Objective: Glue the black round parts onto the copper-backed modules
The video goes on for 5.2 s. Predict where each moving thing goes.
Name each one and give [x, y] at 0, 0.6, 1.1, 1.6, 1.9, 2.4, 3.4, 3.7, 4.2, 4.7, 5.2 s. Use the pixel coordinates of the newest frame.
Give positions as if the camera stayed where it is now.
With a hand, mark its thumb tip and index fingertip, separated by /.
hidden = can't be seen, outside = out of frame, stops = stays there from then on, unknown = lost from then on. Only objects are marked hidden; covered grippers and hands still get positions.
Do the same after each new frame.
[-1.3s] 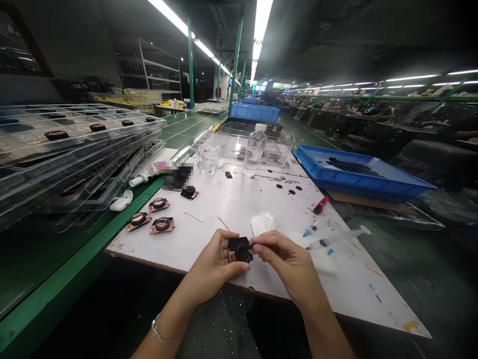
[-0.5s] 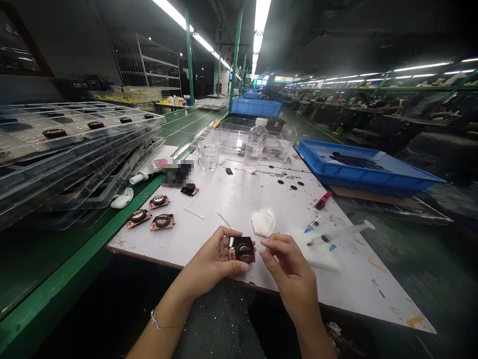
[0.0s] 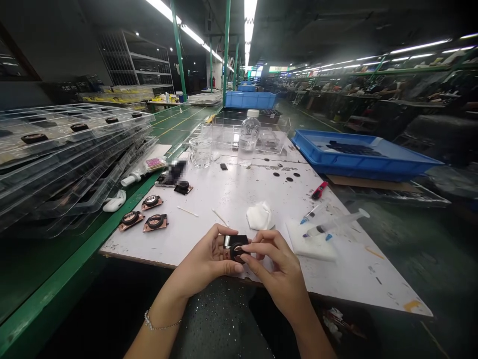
copper-backed module with black round cap: [236, 248] [237, 249] [220, 233] [191, 219] stops
copper-backed module: [183, 187] [183, 187] [183, 187] [183, 187] [183, 187] [198, 180] [233, 232] stops
glue syringe with purple tip: [337, 222] [337, 222] [337, 222] [337, 222] [337, 222] [329, 223] [282, 223] [278, 223] [279, 226] [326, 278] [310, 242]
left hand: [246, 267]/[237, 236] [246, 269]/[237, 236] [224, 242]/[216, 219] [194, 224]/[188, 213] [190, 205]/[189, 196] [207, 188]/[202, 183] [230, 217]/[229, 241] [232, 218]/[231, 241] stops
right hand: [246, 253]/[243, 250] [258, 250]/[252, 246] [266, 246]/[257, 240] [272, 245]/[264, 240] [304, 247]/[302, 240] [330, 214]/[324, 208] [323, 203]/[288, 227] [315, 205]/[283, 229] [324, 217]/[279, 238] [371, 293]/[321, 291] [363, 236]/[311, 250]

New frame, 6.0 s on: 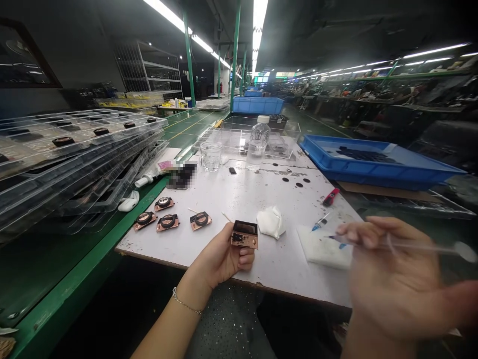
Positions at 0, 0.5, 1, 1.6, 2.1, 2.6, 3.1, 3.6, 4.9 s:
copper-backed module: [244, 234] [236, 231] [232, 226] [227, 227] [237, 223] [242, 226] [245, 225] [247, 221] [256, 225]
glue syringe with purple tip: [400, 244] [352, 243] stops
black plastic cover piece: [232, 171] [232, 171] [235, 179] [240, 197] [239, 228] [243, 231] [243, 230] [245, 226] [254, 229]
left hand: [239, 221]/[243, 243] [230, 220]/[235, 238] [223, 217]/[232, 230] [217, 216]/[227, 231] [231, 215]/[242, 225] [233, 214]/[246, 223] [231, 216]/[238, 224] [240, 226]/[237, 231] [254, 240]/[241, 217]
right hand: [473, 269]/[364, 227] [355, 235]/[429, 210] [223, 175]/[225, 169] [239, 192]/[241, 191] [246, 223]/[250, 221] [250, 225]/[256, 222] [251, 226]/[260, 223] [251, 226]/[264, 228] [256, 231]/[267, 236]

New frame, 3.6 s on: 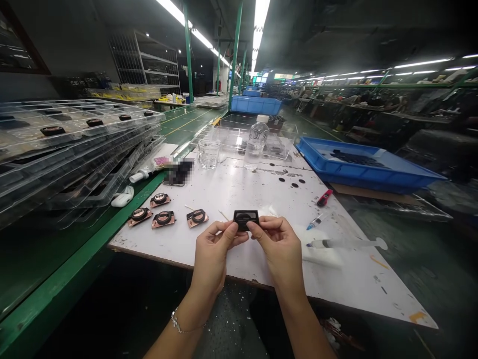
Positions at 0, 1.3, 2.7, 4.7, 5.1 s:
copper-backed module: [246, 219] [255, 223] [250, 241] stops
glue syringe with purple tip: [349, 243] [349, 243] [318, 251] [422, 320] [338, 225]
black plastic cover piece: [244, 224] [253, 228] [256, 244] stops
left hand: [239, 224]/[236, 229] [252, 238]/[240, 215] [264, 254]/[253, 233] [260, 254]/[250, 234] [260, 255]/[250, 234]
right hand: [250, 224]/[262, 226] [254, 229]/[265, 235] [368, 242]/[322, 262] outside/[376, 353] [380, 215]/[326, 225]

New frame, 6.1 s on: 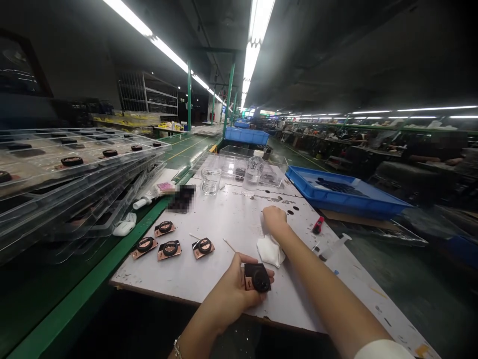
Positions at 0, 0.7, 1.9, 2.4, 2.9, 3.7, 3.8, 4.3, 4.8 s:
black round disc: hidden [276, 256] [259, 279] [259, 278] [259, 279] stops
right hand: [257, 215]/[262, 212] [280, 250]/[274, 246] [264, 276]/[261, 279] [266, 276]/[261, 280] [266, 276]/[261, 278] [268, 273]/[261, 265] [272, 272]/[266, 264] [265, 283]/[261, 279] [270, 284]/[266, 278]

